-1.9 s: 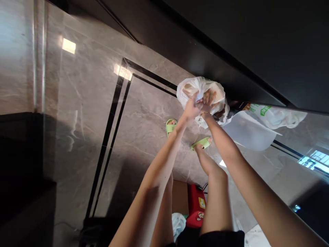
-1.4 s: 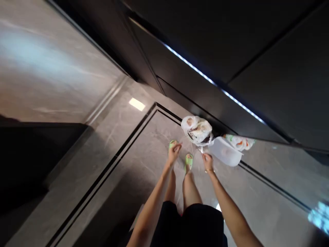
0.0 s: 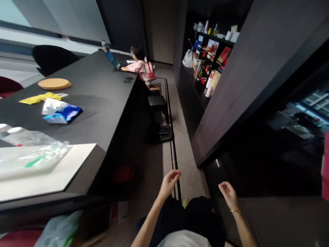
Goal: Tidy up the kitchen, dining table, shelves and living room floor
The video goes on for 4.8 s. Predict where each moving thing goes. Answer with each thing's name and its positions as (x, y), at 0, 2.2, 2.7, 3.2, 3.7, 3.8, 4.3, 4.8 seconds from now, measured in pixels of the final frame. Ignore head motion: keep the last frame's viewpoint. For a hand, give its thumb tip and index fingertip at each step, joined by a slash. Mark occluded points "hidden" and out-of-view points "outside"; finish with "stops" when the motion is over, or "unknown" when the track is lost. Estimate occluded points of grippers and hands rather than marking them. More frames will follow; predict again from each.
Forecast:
crumpled wrapper scraps: hidden hidden hidden (199, 65) (195, 66) (194, 67) (192, 68) (192, 68)
left hand: (181, 174)/(181, 174) (186, 65)/(186, 65) (192, 68)/(189, 65) (188, 64)/(186, 61) (189, 66)/(187, 62) (188, 65)/(186, 61) (195, 67)/(200, 65) (194, 63)/(196, 63)
right hand: (219, 184)/(220, 184) (194, 64)/(194, 64) (193, 68)/(195, 66) (198, 66)/(199, 66) (194, 66)/(196, 65) (193, 67)/(194, 67) stops

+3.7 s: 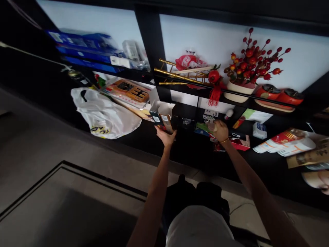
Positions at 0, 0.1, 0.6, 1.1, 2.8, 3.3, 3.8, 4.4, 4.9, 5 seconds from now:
dark carton with red pattern: (156, 117) (154, 116) (150, 114) (150, 114) (150, 114) (150, 114) (150, 114) (148, 116) (167, 137) (155, 136)
tall gold-brown carton: (166, 118) (165, 116) (184, 114) (184, 114) (184, 114) (151, 140) (140, 143) (186, 142) (194, 139) (195, 140)
crumpled wrapper scraps: (212, 127) (212, 131) (215, 139) (217, 142) (207, 153) (184, 140) (178, 154) (209, 155) (211, 157) (211, 156)
silver blister pack: (210, 115) (210, 115) (211, 117) (202, 119) (185, 124) stops
left hand: (177, 131)/(156, 127) (177, 132)/(157, 128) (212, 127)/(213, 111) (200, 121)/(203, 116) (188, 127)/(189, 123) (169, 154)/(167, 157) (165, 149)/(165, 150) (164, 128)/(155, 126) (175, 145)/(172, 142) (173, 140)/(172, 141)
right hand: (213, 128)/(212, 124) (213, 134)/(212, 130) (214, 140)/(213, 135) (213, 143)/(213, 138) (205, 156)/(204, 152) (184, 146)/(184, 135) (174, 163)/(177, 151) (200, 153)/(208, 149) (203, 153)/(211, 150) (203, 153)/(211, 150)

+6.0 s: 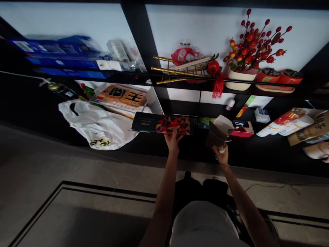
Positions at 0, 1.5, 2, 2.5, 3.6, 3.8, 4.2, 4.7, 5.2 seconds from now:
dark carton with red pattern: (163, 124) (155, 120) (145, 114) (145, 113) (143, 107) (144, 106) (144, 108) (141, 103) (141, 103)
tall gold-brown carton: (218, 134) (200, 124) (169, 120) (165, 116) (158, 109) (160, 110) (158, 110) (155, 111) (155, 111)
crumpled wrapper scraps: (222, 150) (203, 142) (177, 137) (171, 133) (160, 124) (160, 126) (160, 129) (208, 151) (222, 146)
left hand: (175, 129)/(172, 128) (166, 134)/(159, 133) (157, 127)/(150, 126) (156, 125)/(150, 124) (151, 122)/(151, 120) (150, 121)/(151, 121) (150, 123)/(148, 120) (187, 141)/(189, 139) (218, 143)/(220, 138)
right hand: (214, 147)/(220, 143) (196, 143)/(203, 137) (170, 138)/(178, 132) unknown

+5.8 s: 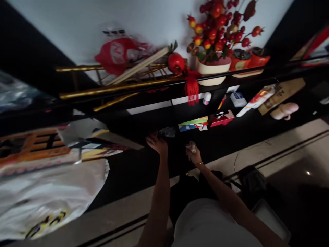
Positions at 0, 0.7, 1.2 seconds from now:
crumpled wrapper scraps: (191, 148) (234, 150) (254, 147)
silver blister pack: (168, 132) (166, 129) (183, 131)
left hand: (161, 139)/(152, 135) (173, 135)/(168, 130) (203, 141)/(197, 135)
right hand: (186, 149)/(188, 147) (233, 146)/(229, 148) (255, 143)/(248, 142)

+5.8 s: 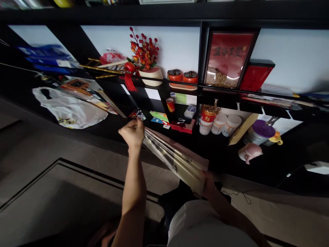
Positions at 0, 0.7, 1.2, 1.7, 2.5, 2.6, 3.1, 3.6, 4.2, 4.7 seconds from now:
cream printed plastic bag: (175, 161) (217, 185) outside outside outside hidden hidden hidden hidden hidden
clear and cream plastic sleeve: hidden (216, 145) outside outside outside outside hidden hidden hidden hidden
left hand: (138, 118)/(139, 129) (216, 159)/(213, 166) outside unknown
right hand: (201, 172)/(193, 174) (228, 157)/(219, 153) outside unknown

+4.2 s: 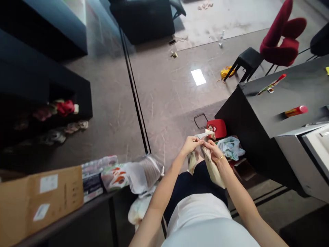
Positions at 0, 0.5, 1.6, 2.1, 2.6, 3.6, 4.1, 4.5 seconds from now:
cream printed plastic bag: (194, 156) (199, 107) hidden (205, 97) (197, 114) (199, 115) (199, 116) (197, 117)
clear and cream plastic sleeve: (213, 168) hidden (191, 120) stops
left hand: (206, 141)/(201, 145) (181, 103)/(182, 104) unknown
right hand: (204, 144)/(208, 144) (214, 109)/(216, 111) unknown

